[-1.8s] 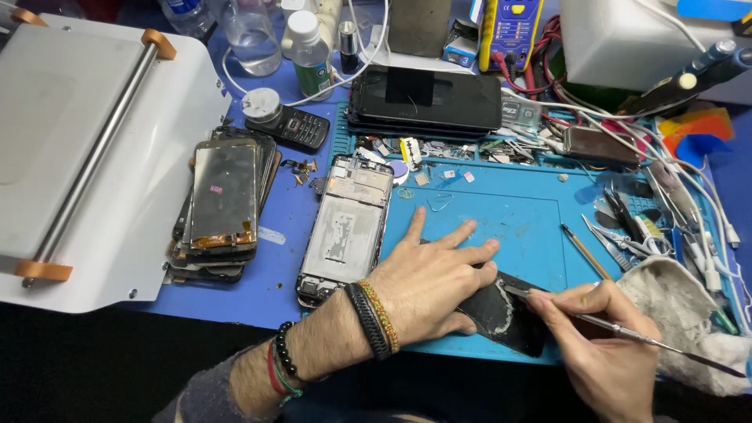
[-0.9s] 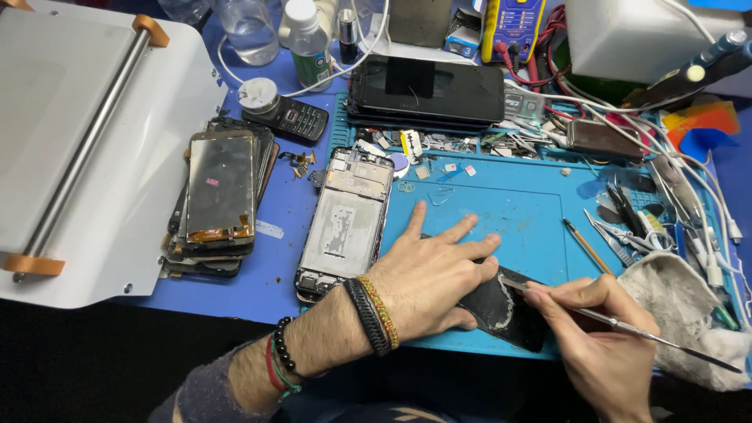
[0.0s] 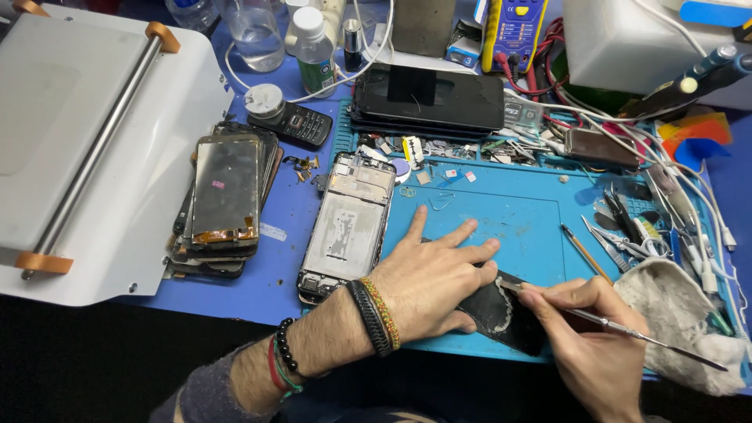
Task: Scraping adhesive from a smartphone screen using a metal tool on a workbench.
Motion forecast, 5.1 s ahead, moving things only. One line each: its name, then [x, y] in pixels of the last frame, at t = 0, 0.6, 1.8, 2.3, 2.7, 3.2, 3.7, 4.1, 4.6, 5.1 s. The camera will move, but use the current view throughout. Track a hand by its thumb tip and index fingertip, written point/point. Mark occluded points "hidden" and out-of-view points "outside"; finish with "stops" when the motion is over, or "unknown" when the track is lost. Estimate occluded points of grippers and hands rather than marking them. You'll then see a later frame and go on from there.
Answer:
metal scraping spatula: [613, 325] [617, 317] [625, 298] [601, 305] [600, 310] [590, 312] [586, 310] [588, 320] [585, 320] [586, 327]
left hand: [464, 334]/[491, 272] [466, 335]/[494, 271] [467, 338]/[493, 274] [463, 334]/[481, 271] stops
right hand: [531, 296]/[551, 305] [536, 294]/[558, 302] [554, 298]/[588, 279] [547, 290]/[575, 288] [548, 293]/[580, 301] [535, 297]/[568, 307] [529, 291]/[562, 301] [536, 297]/[565, 310] [529, 295]/[561, 305] [528, 298]/[563, 315]

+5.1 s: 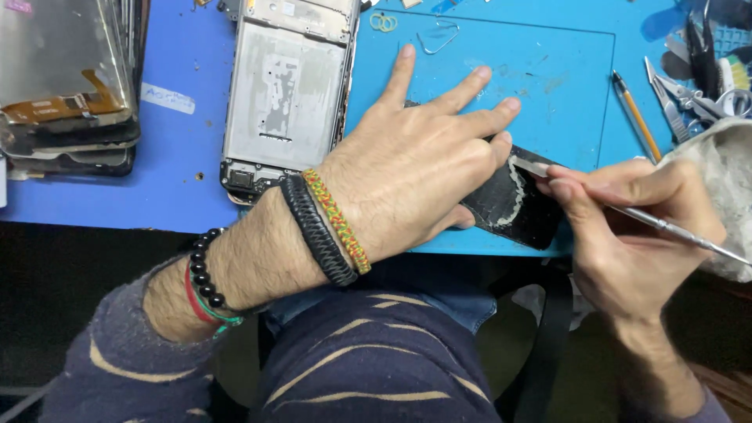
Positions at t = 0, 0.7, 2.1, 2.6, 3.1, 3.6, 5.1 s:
right hand: [564, 174]/[612, 199] [568, 184]/[616, 211] [565, 182]/[611, 210] [578, 187]/[620, 209] [564, 172]/[613, 188] [562, 171]/[603, 195] [589, 201]/[629, 219]

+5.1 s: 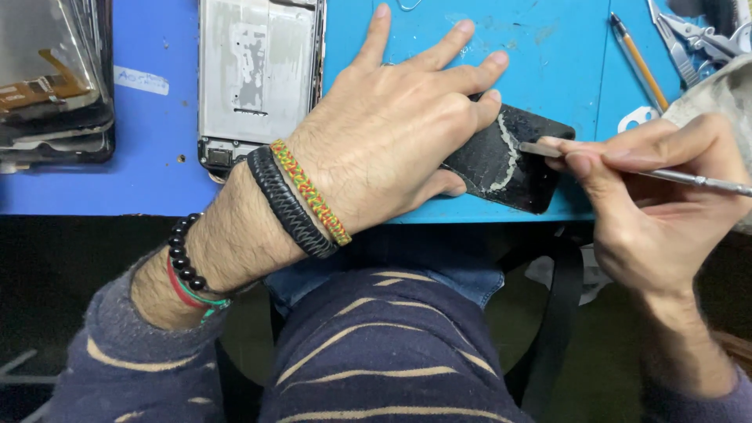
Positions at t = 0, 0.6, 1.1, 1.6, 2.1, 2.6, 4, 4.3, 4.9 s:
metal scraping spatula: [667, 174] [671, 179] [666, 182] [660, 184] [659, 187] [668, 200] [653, 203] stops
right hand: [591, 159]/[636, 175] [589, 145]/[640, 165] [587, 147]/[633, 173] [571, 149]/[620, 176] [577, 150]/[627, 170] [579, 159]/[628, 178] [564, 160]/[616, 185] [566, 166]/[614, 187] [558, 162]/[607, 183]

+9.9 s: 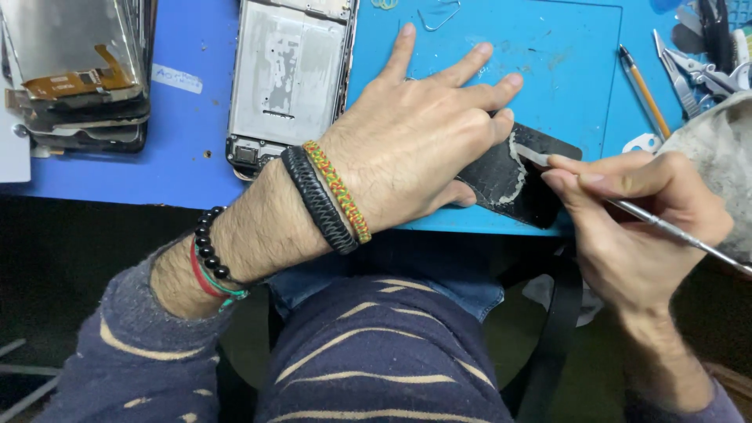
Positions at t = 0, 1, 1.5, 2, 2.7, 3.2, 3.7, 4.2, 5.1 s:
metal scraping spatula: [644, 214] [653, 213] [644, 212] [645, 200] [642, 210] [639, 196] [641, 208] [734, 170] [699, 173]
left hand: [458, 200]/[500, 116] [459, 200]/[501, 115] [460, 201]/[503, 119] [459, 201]/[502, 119] [459, 202]/[501, 116] [456, 200]/[499, 117] [458, 202]/[494, 126] [467, 201]/[511, 116] [487, 198]/[520, 94]
right hand: [560, 174]/[604, 195] [572, 172]/[614, 194] [560, 169]/[603, 189] [555, 160]/[606, 177] [561, 167]/[605, 190] [554, 152]/[594, 181] [558, 164]/[603, 187] [671, 120]/[711, 130] [601, 140]/[616, 133]

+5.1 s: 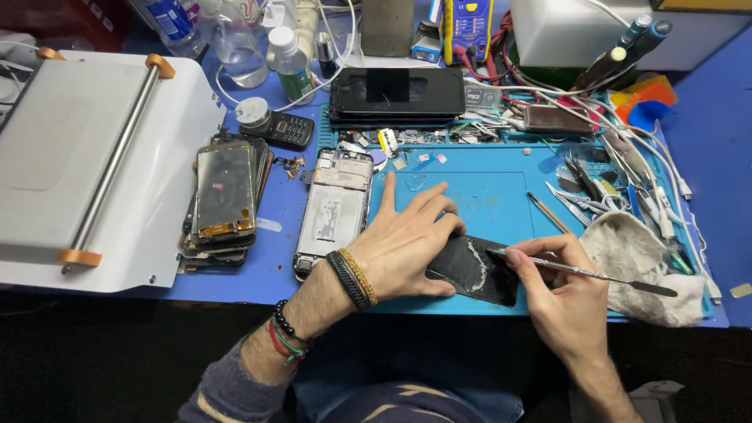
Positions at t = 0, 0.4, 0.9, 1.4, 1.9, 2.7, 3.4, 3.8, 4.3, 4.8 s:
metal scraping spatula: [580, 271] [586, 270] [563, 273] [565, 291] [556, 303] [551, 315] [562, 313] [571, 308] [553, 312] [555, 309]
left hand: [448, 297]/[454, 232] [445, 294]/[462, 210] [449, 311]/[461, 224] [440, 295]/[452, 242] [438, 295]/[439, 259] [437, 289]/[432, 260] [436, 292]/[434, 263] [439, 291]/[445, 252] stops
right hand: [514, 255]/[524, 251] [517, 256]/[528, 251] [512, 255]/[534, 255] [519, 279]/[548, 287] [510, 288]/[530, 290] [499, 286]/[523, 294] [507, 287]/[531, 294] [520, 288]/[541, 292] [495, 282]/[521, 288] [496, 280]/[527, 294]

